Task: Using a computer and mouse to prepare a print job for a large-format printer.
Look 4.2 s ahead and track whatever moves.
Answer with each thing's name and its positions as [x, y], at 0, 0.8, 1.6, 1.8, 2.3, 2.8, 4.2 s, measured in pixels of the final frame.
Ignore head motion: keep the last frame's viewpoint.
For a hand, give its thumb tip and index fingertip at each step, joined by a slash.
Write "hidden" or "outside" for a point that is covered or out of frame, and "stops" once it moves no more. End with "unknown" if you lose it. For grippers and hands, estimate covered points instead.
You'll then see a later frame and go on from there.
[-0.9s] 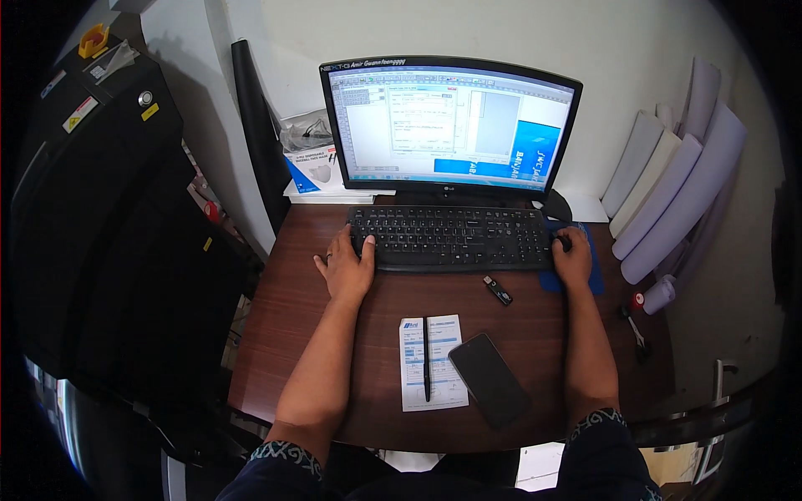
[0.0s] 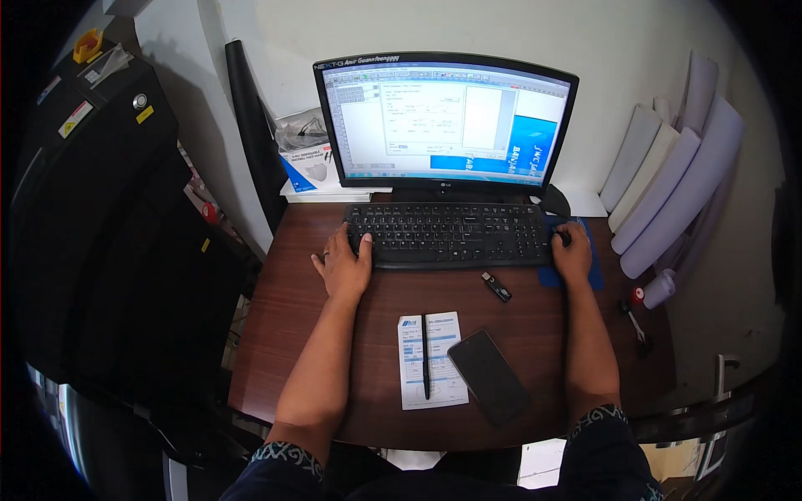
left hand: [366, 238]/[342, 226] [409, 257]/[396, 230] [370, 236]/[342, 225] [370, 236]/[342, 225] [371, 237]/[342, 225] [369, 238]/[341, 224] [394, 380]/[369, 337]

